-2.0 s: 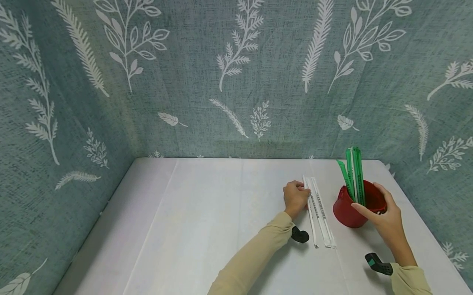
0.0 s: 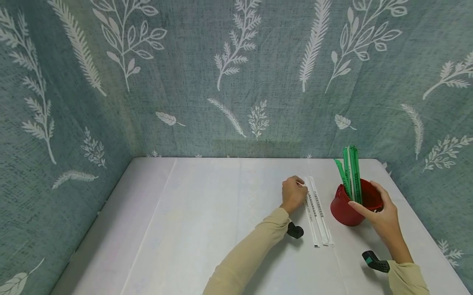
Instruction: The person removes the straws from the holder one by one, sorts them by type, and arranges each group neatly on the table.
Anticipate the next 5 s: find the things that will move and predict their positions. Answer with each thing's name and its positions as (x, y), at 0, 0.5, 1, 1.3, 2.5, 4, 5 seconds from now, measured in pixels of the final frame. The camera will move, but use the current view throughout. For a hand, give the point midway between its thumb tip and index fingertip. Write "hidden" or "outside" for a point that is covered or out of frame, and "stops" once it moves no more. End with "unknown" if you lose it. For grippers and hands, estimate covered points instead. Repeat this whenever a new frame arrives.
left hand: (298, 185) (306, 173) (315, 160) (323, 153) (344, 150) (348, 155) (344, 156)

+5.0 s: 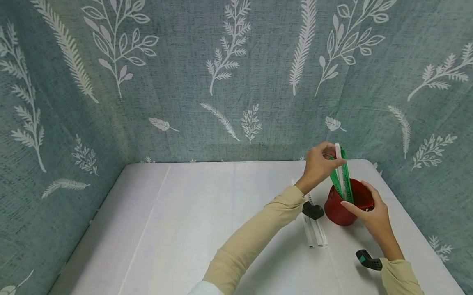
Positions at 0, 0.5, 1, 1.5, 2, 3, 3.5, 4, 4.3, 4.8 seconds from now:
white paper-wrapped straw: (342, 179) (344, 177) (344, 174) (346, 164) (345, 162) (332, 161) (320, 166) (311, 173) (305, 178) (301, 186)
left hand: (334, 156) (338, 153) (348, 151) (345, 145) (339, 139) (312, 127) (301, 132) (294, 139) (289, 144) (287, 152)

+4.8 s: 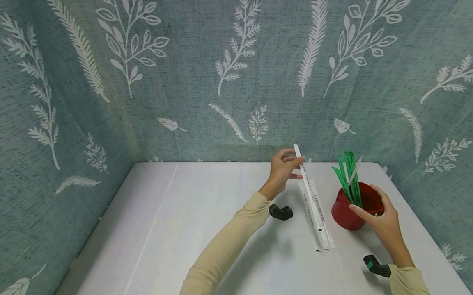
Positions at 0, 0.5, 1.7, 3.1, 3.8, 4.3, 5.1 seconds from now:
white paper-wrapped straw: (308, 188) (303, 192) (304, 201) (302, 209) (304, 211) stops
left hand: (294, 153) (294, 160) (291, 173) (290, 184) (290, 186) (289, 188) (287, 190)

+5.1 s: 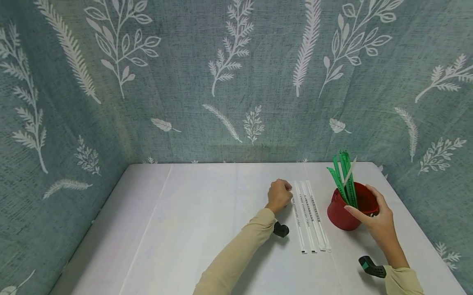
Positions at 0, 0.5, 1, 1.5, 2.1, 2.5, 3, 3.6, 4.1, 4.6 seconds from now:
left hand: (283, 191) (287, 186) (299, 176) (308, 166) (321, 161) (337, 160) (346, 162) (349, 169) stops

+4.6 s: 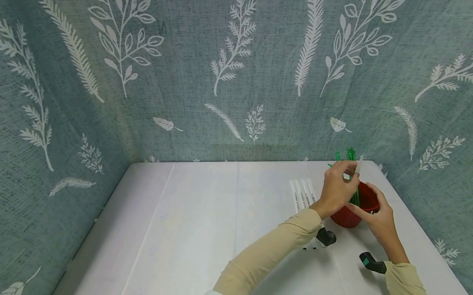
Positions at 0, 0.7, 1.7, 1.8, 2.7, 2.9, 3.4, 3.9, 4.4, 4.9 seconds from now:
white paper-wrapped straw: (354, 176) (354, 174) (346, 153) (343, 151) (326, 155) (323, 158) (315, 168) (310, 178) (305, 185) (299, 191)
left hand: (351, 168) (346, 155) (329, 135) (326, 133) (308, 132) (304, 134) (298, 144) (295, 153) (292, 160) (288, 167)

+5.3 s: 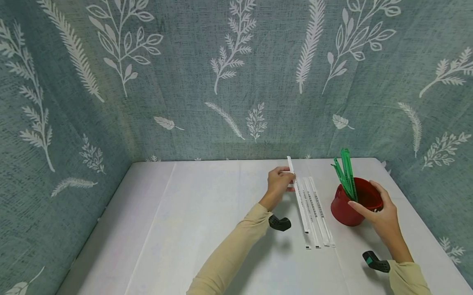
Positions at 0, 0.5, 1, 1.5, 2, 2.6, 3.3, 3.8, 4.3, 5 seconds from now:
white paper-wrapped straw: (298, 195) (292, 203) (289, 209) (290, 212) (289, 213) (296, 212) stops
left hand: (287, 171) (285, 179) (282, 186) (284, 189) (281, 190) (288, 182) (303, 172) (319, 173) (332, 179) (343, 187)

